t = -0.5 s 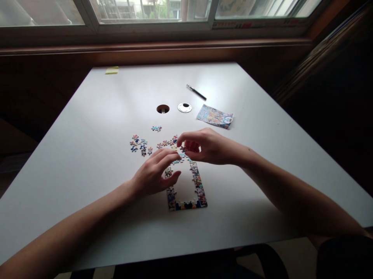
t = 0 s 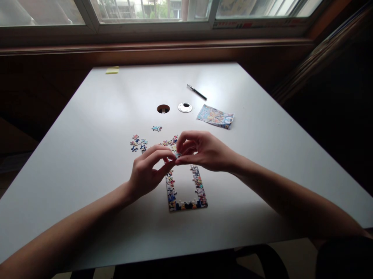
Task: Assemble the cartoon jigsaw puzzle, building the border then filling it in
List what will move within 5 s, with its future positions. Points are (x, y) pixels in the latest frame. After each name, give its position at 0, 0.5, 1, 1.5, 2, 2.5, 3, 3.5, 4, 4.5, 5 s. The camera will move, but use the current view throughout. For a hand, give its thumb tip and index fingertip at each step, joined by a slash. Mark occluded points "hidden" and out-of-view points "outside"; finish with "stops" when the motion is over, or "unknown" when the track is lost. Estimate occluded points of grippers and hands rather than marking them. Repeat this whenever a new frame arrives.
light blue puzzle piece: (177, 156) (174, 154) (174, 155) (174, 154) (173, 154) (173, 153) (174, 153) (172, 152) (173, 160) (185, 159) (186, 160)
left hand: (175, 162)/(175, 159) (169, 158)/(172, 155) (169, 158)/(173, 157) (169, 161)/(173, 150) (168, 163)/(171, 152) (169, 162)/(172, 151) (169, 159)/(172, 149) (169, 160)/(169, 150) (167, 160)/(169, 150) (175, 170)/(183, 167) (177, 172)/(185, 167)
right hand: (176, 166)/(181, 154) (179, 159)/(176, 153) (178, 160)/(174, 154) (177, 160)/(179, 155) (177, 156)/(176, 153) (178, 156)/(176, 154) (177, 157)/(177, 152) (180, 154)/(177, 152) (181, 162)/(179, 159) (194, 160)/(191, 157) (192, 160)/(189, 158)

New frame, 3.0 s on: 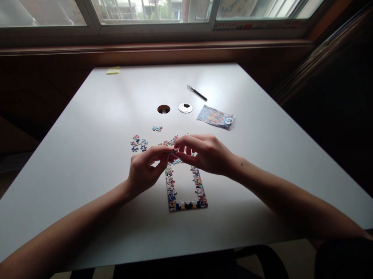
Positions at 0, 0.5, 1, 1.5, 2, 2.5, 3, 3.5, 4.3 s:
light blue puzzle piece: (174, 153) (172, 152) (173, 160) (184, 159) (185, 160) stops
left hand: (169, 159)/(172, 149) (169, 160)/(169, 150) (167, 160)/(169, 150) (175, 170)/(183, 167) (177, 172)/(185, 167) (177, 172)/(185, 168) (177, 171)/(185, 169) (180, 177)/(188, 163) (181, 181)/(190, 163)
right hand: (177, 157)/(177, 152) (180, 154)/(177, 152) (181, 162)/(178, 159) (194, 160)/(190, 157) (192, 160)/(189, 158) (194, 156)/(190, 157) (197, 156)/(186, 162) (200, 150)/(189, 156) (208, 153)/(192, 158)

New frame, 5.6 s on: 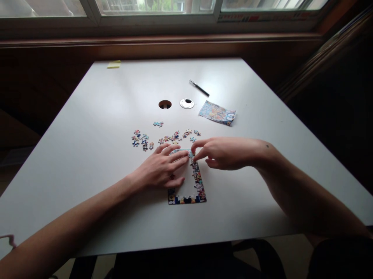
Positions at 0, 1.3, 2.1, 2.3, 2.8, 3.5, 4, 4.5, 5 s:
left hand: (183, 177)/(191, 160) (172, 161)/(179, 149) (172, 196)/(175, 157) (173, 195)/(176, 156) (149, 145)/(152, 141) (141, 139)/(147, 134) (138, 134)/(141, 130) (141, 134)/(138, 136) (141, 134)/(137, 135)
right hand: (209, 159)/(196, 167) (194, 148)/(193, 149) (200, 189)/(192, 161) (199, 190)/(192, 162) (210, 152)/(210, 152) (199, 137)/(198, 135) (187, 133)/(187, 132) (190, 136)/(192, 136) (195, 141)/(198, 141)

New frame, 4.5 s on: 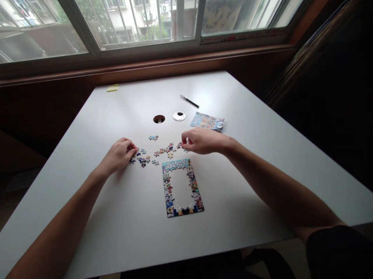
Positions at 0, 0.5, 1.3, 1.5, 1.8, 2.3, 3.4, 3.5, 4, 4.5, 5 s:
red patterned puzzle piece: hidden (136, 149) (164, 148) (165, 149) (170, 143) (181, 154) hidden hidden (180, 154) stops
blue patterned puzzle piece: hidden hidden hidden hidden hidden hidden (163, 158) (163, 156) (176, 147) (189, 151) (187, 149)
left hand: (139, 149)/(136, 151) (138, 149)/(135, 149) (163, 151)/(161, 147) (163, 151)/(162, 148) (153, 144)/(154, 140) (144, 147)/(145, 148) (163, 159)/(163, 157) (162, 158)/(162, 156) (153, 148)/(160, 142) (148, 146)/(152, 146) (145, 146)/(148, 145)
right hand: (183, 147)/(186, 147) (187, 151)/(191, 151) (167, 151)/(167, 151) (167, 151)/(169, 153) (174, 143)/(176, 146) (183, 153)/(184, 155) (167, 161)/(168, 163) (168, 159)/(169, 162) (179, 146)/(184, 150) (193, 150)/(197, 152) (192, 149)/(195, 152)

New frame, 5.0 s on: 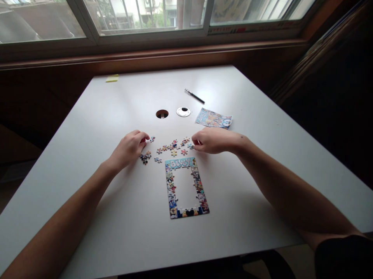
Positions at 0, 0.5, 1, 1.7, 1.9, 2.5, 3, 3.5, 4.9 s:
multicolored puzzle piece: hidden (141, 142) (172, 151) (154, 147) stops
left hand: (147, 142)/(150, 141) (146, 144)/(150, 142) (174, 156)/(171, 150) (157, 144)/(156, 139) (154, 145)/(154, 143) (147, 161)/(149, 157) (148, 154)/(149, 157) (146, 156)/(148, 157) (139, 153)/(140, 156)
right hand: (197, 147)/(200, 150) (193, 145)/(200, 147) (175, 159)/(178, 159) (175, 150)/(180, 151) (175, 150)/(180, 150) (183, 152)/(192, 154) (183, 153)/(191, 154) stops

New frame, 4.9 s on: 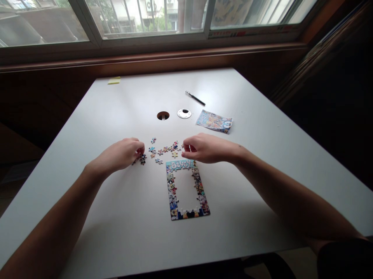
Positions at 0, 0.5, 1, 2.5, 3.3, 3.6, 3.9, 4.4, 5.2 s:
dark multicolored puzzle piece: (139, 153) (140, 153) (166, 164) (173, 167) (165, 159) (142, 148) hidden hidden hidden
left hand: (140, 154)/(141, 157) (141, 154)/(142, 155) (164, 162)/(167, 157) (166, 169)/(171, 167) (160, 159)/(161, 158) (143, 147)/(143, 147) (141, 147)/(141, 152) (141, 151)/(143, 154) (141, 151)/(142, 153)
right hand: (183, 155)/(190, 156) (183, 156)/(189, 156) (183, 155)/(190, 156) (183, 156)/(190, 156) (183, 155)/(191, 156) (184, 154)/(191, 156) (185, 155)/(191, 155) (188, 151)/(191, 151) (200, 145)/(195, 146)

